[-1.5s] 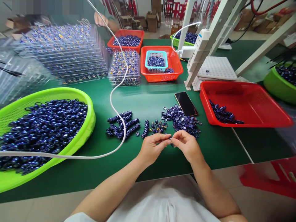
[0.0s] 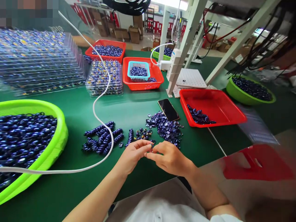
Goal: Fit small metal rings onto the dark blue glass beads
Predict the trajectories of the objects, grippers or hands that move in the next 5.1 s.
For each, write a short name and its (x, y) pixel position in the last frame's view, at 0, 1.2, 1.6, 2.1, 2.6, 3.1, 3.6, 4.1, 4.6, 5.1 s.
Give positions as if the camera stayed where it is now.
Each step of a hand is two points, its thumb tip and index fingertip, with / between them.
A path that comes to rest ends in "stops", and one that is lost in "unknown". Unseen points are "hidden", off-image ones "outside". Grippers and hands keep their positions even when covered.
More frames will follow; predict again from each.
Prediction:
dark blue bead with metal fitting: (152, 145) (152, 148) (153, 149) (153, 149) (156, 149) (156, 150) (154, 149) (153, 147) (151, 147) (147, 144)
small dark blue ring piece: hidden hidden hidden hidden hidden hidden hidden (176, 143) (155, 142) (150, 143)
left hand: (153, 146)/(154, 145) (151, 145)/(153, 143) (154, 147)/(154, 143) (154, 148)/(155, 144) (154, 149)/(155, 145) (154, 151)/(157, 148) (153, 148)/(154, 145) (153, 146)/(154, 144) (151, 147)/(152, 143) (148, 143)/(148, 138)
right hand: (155, 156)/(148, 157) (159, 149)/(152, 146) (159, 148)/(155, 146) (159, 147)/(155, 145) (158, 147)/(156, 147) (157, 148)/(156, 149) (181, 147)/(179, 145) (178, 145)/(174, 142) (159, 143)/(153, 139) (152, 146)/(151, 142)

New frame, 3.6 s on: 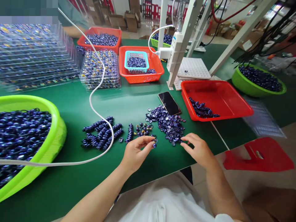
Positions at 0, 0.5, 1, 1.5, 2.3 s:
dark blue bead with metal fitting: (154, 144) (154, 142) (151, 143) (147, 140) (153, 139)
small dark blue ring piece: hidden (177, 137) (155, 137) (150, 138) (154, 142)
left hand: (154, 143)/(154, 140) (153, 141)/(154, 139) (151, 142)/(152, 138) (148, 138)/(148, 133) (151, 143)/(153, 137)
right hand: (183, 142)/(180, 140) (180, 140)/(175, 137) (159, 138)/(153, 134) (152, 141)/(151, 137) (155, 140)/(154, 136)

